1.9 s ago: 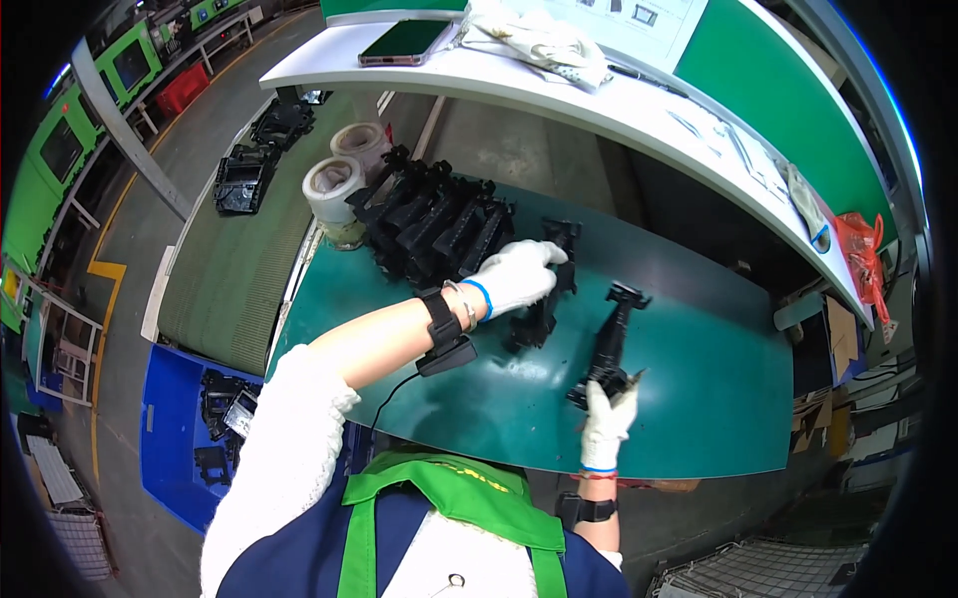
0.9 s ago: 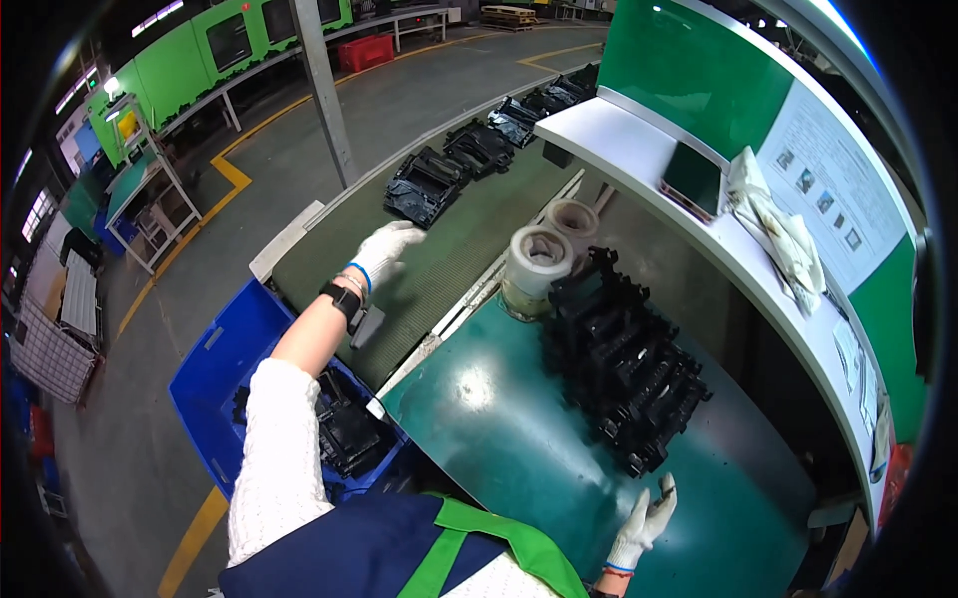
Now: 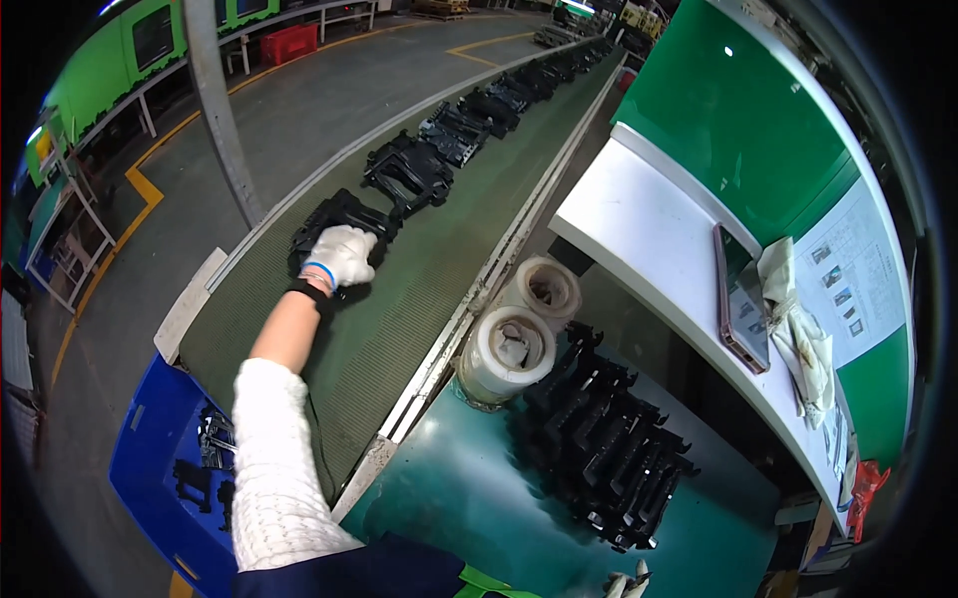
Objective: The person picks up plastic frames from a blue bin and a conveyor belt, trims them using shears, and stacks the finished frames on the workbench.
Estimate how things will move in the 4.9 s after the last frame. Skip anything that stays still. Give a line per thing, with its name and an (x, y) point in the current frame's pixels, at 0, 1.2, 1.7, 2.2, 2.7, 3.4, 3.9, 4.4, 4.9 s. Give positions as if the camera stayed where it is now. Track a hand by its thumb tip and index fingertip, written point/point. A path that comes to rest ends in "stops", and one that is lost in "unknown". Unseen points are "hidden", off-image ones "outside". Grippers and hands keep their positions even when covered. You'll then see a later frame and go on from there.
small metal shears: (641, 573) (589, 579) (590, 572) (599, 589) (640, 582) (639, 574) (609, 582) (600, 578) outside
black plastic frame: (341, 239) (310, 516) outside (566, 578) (560, 597) outside (560, 565) (562, 557) (555, 595)
black plastic frame: (353, 224) (329, 524) outside (519, 584) (540, 594) stops
left hand: (368, 268)/(367, 249) (344, 480)/(303, 461) (561, 565)/(556, 564) (501, 508)/(473, 496) (552, 567)/(561, 550) (561, 581)/(579, 567) (525, 567)/(524, 563) (521, 565)/(525, 563) (524, 580)/(517, 577)
right hand: (621, 577)/(643, 563) (583, 583)/(569, 576) (567, 581)/(566, 569) (593, 588)/(591, 578) (634, 593)/(648, 569) (645, 583)/(645, 566) (597, 588)/(614, 572) (592, 583)/(609, 571) outside

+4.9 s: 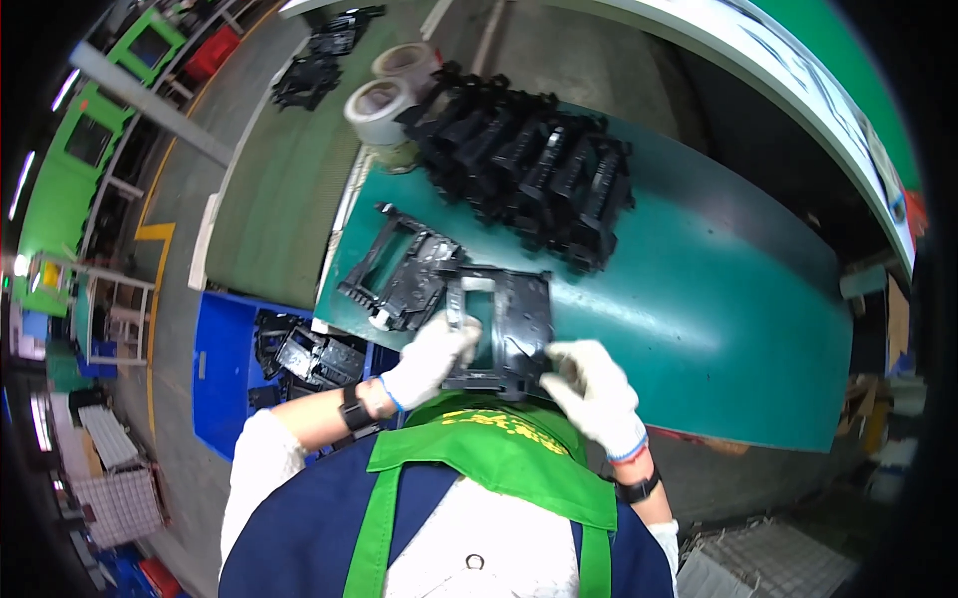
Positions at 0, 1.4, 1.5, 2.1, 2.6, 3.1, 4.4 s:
small metal shears: (551, 363) (703, 364) (695, 348) (646, 268) hidden hidden (526, 277)
black plastic frame: (498, 329) (705, 312) (694, 298) (640, 222) (651, 225) stops
black plastic frame: (401, 269) (674, 274) (669, 241) (617, 212) stops
black plastic frame: hidden hidden hidden hidden (342, 368) (342, 368) (328, 340)
left hand: (476, 326)/(477, 329) (662, 264)/(669, 217) (661, 227)/(667, 196) (601, 224)/(599, 207) (412, 350)/(413, 331) (339, 384)/(334, 388) (352, 344)/(354, 335)
right hand: (554, 369)/(561, 343) (672, 354)/(692, 344) (665, 339)/(684, 327) (630, 280)/(645, 251) (667, 286)/(683, 254) (494, 284)/(500, 257) (509, 282)/(519, 270)

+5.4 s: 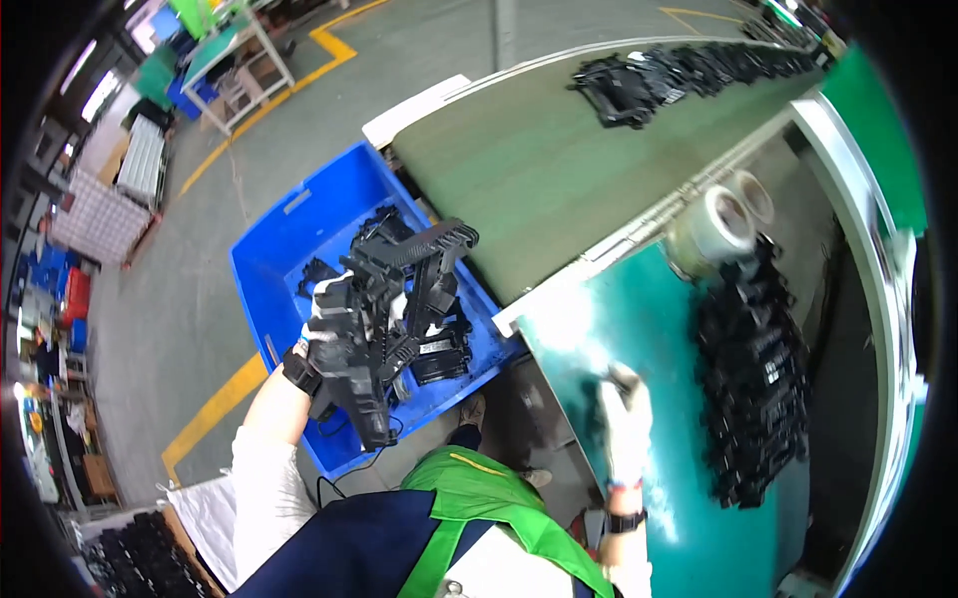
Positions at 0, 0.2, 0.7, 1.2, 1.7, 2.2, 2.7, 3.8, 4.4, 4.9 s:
small metal shears: (617, 383) (583, 350) (678, 491) (677, 526) (668, 551) (656, 553) (674, 512) (702, 496) (656, 549) (653, 542)
black plastic frame: (419, 284) (504, 338) (647, 465) (661, 489) (666, 481) (666, 481) (656, 477) (689, 475) (653, 485) (649, 482)
black plastic frame: (349, 359) (377, 392) (575, 394) (648, 414) (635, 382) (657, 378) stops
left hand: (366, 279)/(382, 279) (436, 304)/(471, 321) (596, 350)/(596, 362) (649, 420)/(664, 408) (606, 369)/(631, 332) (644, 391)/(683, 356) (644, 458)/(663, 426) (667, 506)/(687, 467) (631, 529)/(665, 503) (629, 524)/(665, 500)
right hand: (601, 391)/(610, 375) (556, 370)/(562, 328) (656, 496)/(658, 485) (664, 522)/(668, 509) (670, 541)/(668, 527) (639, 559)/(658, 552) (676, 528)/(691, 517) (688, 516)/(707, 510) (647, 549)/(636, 544) (646, 539)/(635, 535)

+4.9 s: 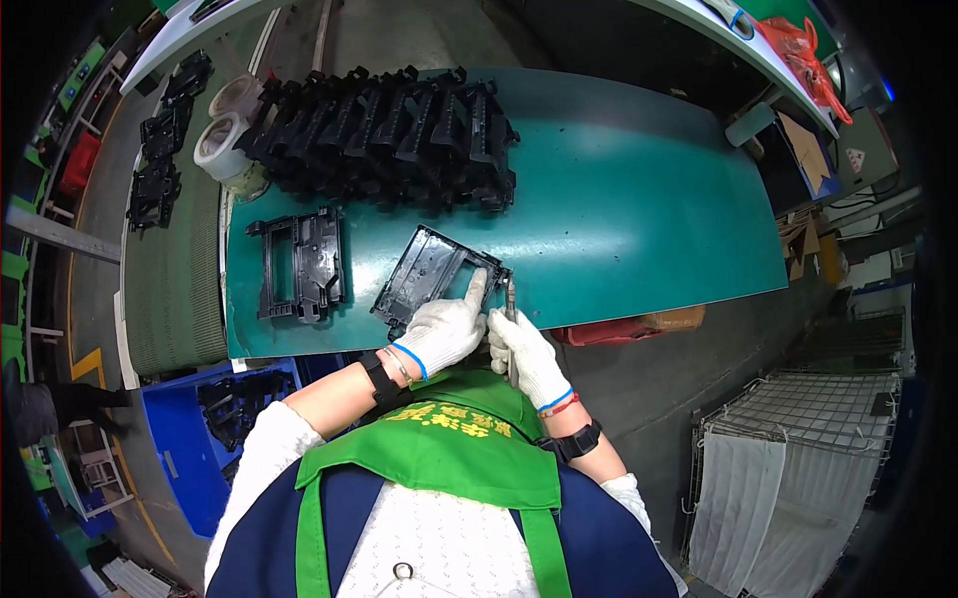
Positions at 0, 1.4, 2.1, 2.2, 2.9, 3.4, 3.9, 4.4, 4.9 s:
small metal shears: (510, 303) (437, 327) (644, 273) (636, 253) (538, 217) (432, 188) (318, 242) (380, 210) (389, 224)
black plastic frame: (437, 286) (406, 276) (627, 228) (616, 213) (536, 153) stops
black plastic frame: (299, 265) (312, 265) (560, 210) (551, 176) (496, 153) (510, 150) stops
black plastic frame: hidden hidden hidden hidden hidden (135, 219) (135, 219) (149, 213) (156, 232)
left hand: (480, 322)/(476, 271) (278, 277)/(254, 249) (557, 206)/(563, 163) (557, 167)/(564, 136) (486, 151)/(478, 147) (399, 84)/(408, 83) (226, 107)/(239, 96) (152, 226)/(155, 242) (170, 239)/(168, 246)
right hand: (496, 313)/(491, 322) (439, 340)/(427, 319) (607, 275)/(627, 256) (598, 258)/(618, 240) (542, 211)/(553, 176) (411, 236)/(408, 201) (308, 285)/(304, 258) (360, 232)/(365, 222) (344, 239)/(364, 223)

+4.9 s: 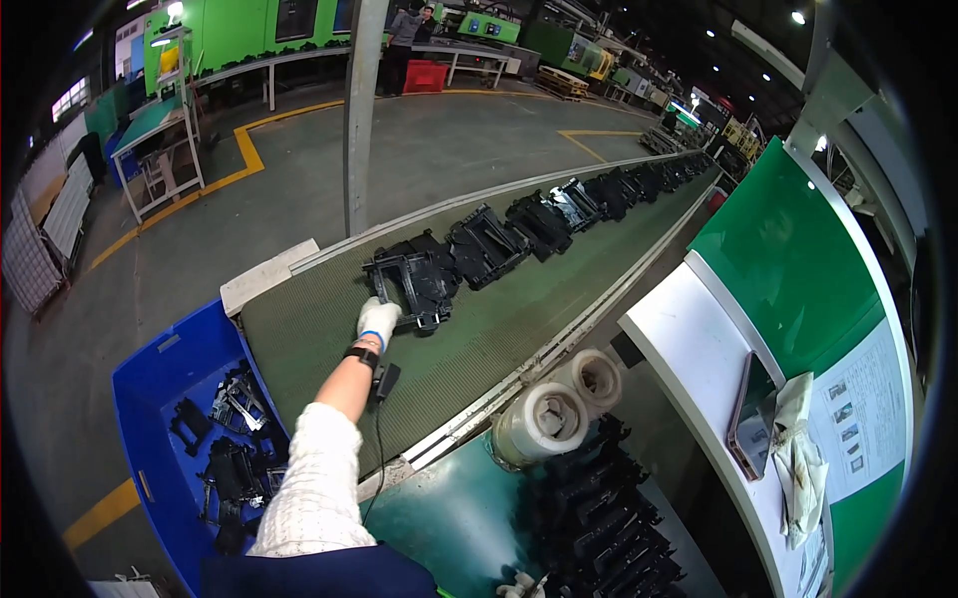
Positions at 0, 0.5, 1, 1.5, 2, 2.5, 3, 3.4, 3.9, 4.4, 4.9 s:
small metal shears: (535, 596) outside (512, 596) (523, 580) outside outside outside outside outside outside outside
black plastic frame: (424, 278) (439, 269) (429, 357) outside outside outside outside outside outside outside outside
black plastic frame: (406, 287) (384, 248) (358, 304) (378, 485) (453, 543) (462, 541) (460, 549) stops
left hand: (404, 310)/(394, 303) (412, 257)/(423, 261) (369, 323)/(393, 327) (373, 512)/(405, 526) (438, 571)/(454, 578) (432, 526)/(441, 501) outside outside/(487, 595) outside outside outside/(494, 579)
right hand: (512, 592)/(526, 577) outside/(515, 589) outside/(495, 587) (499, 594)/(504, 563) outside outside outside outside outside outside outside

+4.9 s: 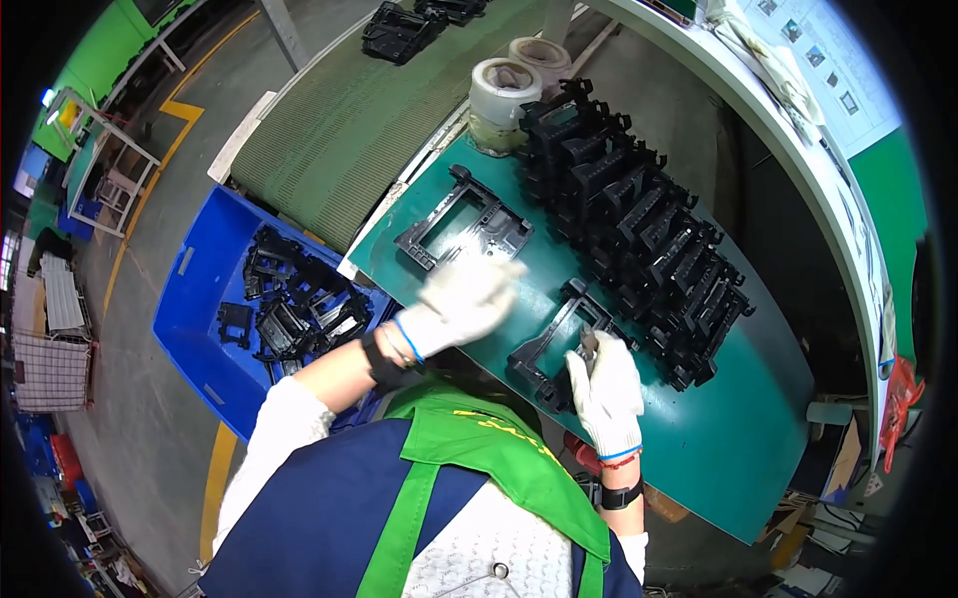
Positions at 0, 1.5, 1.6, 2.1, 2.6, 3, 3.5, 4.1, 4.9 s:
small metal shears: (588, 347) (503, 197) (501, 197) (540, 231) (525, 297) (497, 277) (506, 291) (527, 373) (697, 553)
black plastic frame: (566, 347) (566, 347) (566, 347) (566, 347) (566, 347) (566, 347) (566, 347) (576, 349) (698, 494)
black plastic frame: (465, 232) (445, 212) (452, 213) (444, 229) (436, 252) (436, 254) (438, 256) (441, 256) (653, 434)
left hand: (509, 294)/(511, 262) (451, 237)/(446, 205) (454, 241)/(451, 206) (466, 264)/(465, 221) (470, 290)/(476, 251) (468, 294)/(478, 253) (472, 297)/(482, 253) (473, 298)/(482, 258) (643, 467)/(672, 416)
right hand: (569, 358)/(588, 338) (500, 225)/(517, 203) (500, 225)/(517, 203) (518, 248)/(525, 248) (514, 297)/(502, 302) (485, 271)/(479, 283) (491, 295)/(484, 299) (531, 396)/(537, 360) (660, 529)/(684, 524)

